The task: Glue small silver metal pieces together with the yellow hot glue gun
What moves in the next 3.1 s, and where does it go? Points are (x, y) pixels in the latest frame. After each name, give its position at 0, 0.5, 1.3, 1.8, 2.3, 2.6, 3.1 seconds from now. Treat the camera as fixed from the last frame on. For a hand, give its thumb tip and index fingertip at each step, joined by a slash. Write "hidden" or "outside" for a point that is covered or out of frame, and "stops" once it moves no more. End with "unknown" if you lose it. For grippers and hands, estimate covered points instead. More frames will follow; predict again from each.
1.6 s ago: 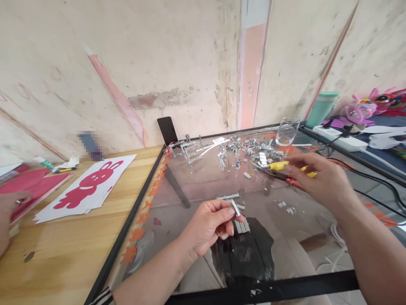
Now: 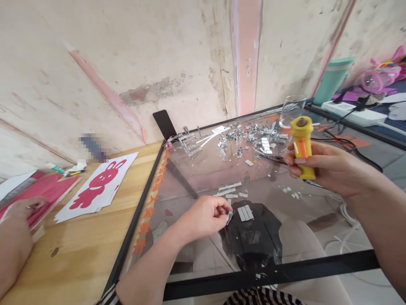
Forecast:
yellow hot glue gun: (303, 142) (288, 149) (272, 167) (269, 170) stops
square panel of joined silver strips: (246, 213) (247, 213) (233, 194) (234, 198) stops
left hand: (226, 216)/(233, 217) (253, 223)/(250, 214) (238, 206)/(233, 190) (237, 208)/(233, 192) stops
right hand: (296, 161)/(292, 154) (293, 160)/(286, 163) (277, 180)/(275, 184) (274, 182)/(274, 186) (273, 185)/(272, 188) (272, 182)/(271, 184) (273, 184)/(273, 188)

